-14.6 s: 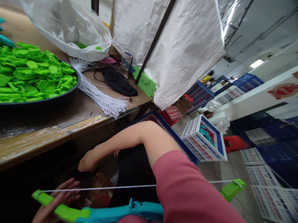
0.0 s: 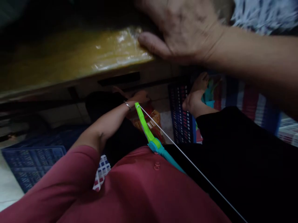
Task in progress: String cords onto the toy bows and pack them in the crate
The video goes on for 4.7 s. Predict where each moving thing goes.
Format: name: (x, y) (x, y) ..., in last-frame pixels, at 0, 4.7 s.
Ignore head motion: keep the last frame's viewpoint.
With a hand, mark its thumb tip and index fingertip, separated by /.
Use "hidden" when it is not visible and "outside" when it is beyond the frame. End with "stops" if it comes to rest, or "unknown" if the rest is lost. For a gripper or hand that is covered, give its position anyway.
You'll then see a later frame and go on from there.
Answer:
left hand: (147, 100)/(147, 100) (112, 145)/(111, 137)

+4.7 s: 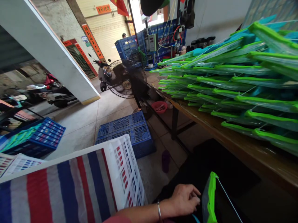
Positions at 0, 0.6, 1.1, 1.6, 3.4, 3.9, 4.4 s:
white crate with striped liner: (72, 186) (72, 186) (72, 186) (72, 186) (72, 186) (72, 186) (92, 201)

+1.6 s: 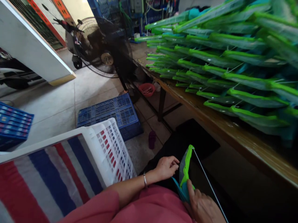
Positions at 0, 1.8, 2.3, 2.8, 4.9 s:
teal and green toy bow: (187, 192) hidden outside (211, 203) (96, 116)
white crate with striped liner: (58, 173) (58, 173) (58, 173) (77, 184) outside

